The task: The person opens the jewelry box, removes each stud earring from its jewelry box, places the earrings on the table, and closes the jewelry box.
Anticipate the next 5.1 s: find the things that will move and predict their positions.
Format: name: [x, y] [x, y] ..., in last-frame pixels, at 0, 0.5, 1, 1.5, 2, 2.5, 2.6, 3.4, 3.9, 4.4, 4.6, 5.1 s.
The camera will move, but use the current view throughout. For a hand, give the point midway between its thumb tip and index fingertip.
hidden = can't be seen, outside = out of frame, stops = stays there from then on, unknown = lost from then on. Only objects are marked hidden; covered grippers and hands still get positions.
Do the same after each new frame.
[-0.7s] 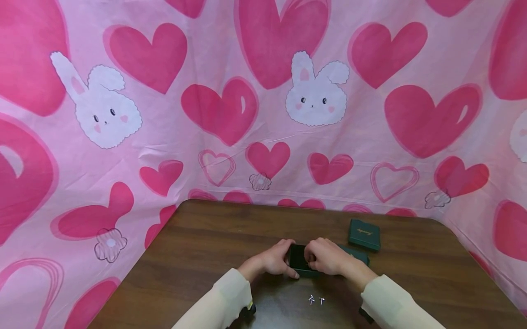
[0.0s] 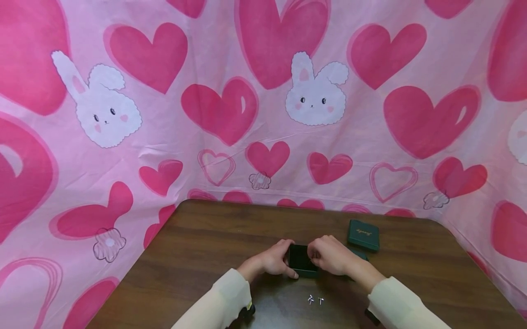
right hand: [311, 262] [316, 261] [319, 266] [320, 271] [319, 275] [321, 280] [321, 282] [318, 299] [319, 292] [326, 276] [329, 272] [336, 269]

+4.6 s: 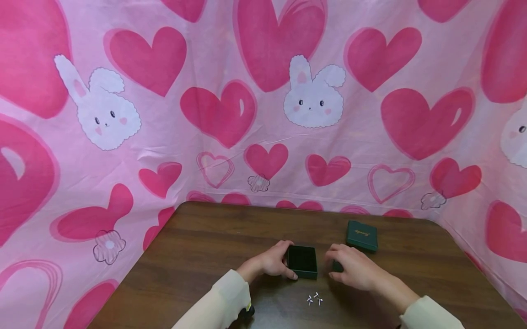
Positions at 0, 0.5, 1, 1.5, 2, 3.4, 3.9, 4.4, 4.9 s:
dark green jewelry box lid with gold lettering: [345, 265] [345, 265] [348, 262] [346, 263] [339, 259] [312, 260] [300, 259] stops
right hand: [327, 272] [334, 270] [341, 267] [341, 266] [335, 261] [307, 262] [299, 261] [296, 262] [295, 264]

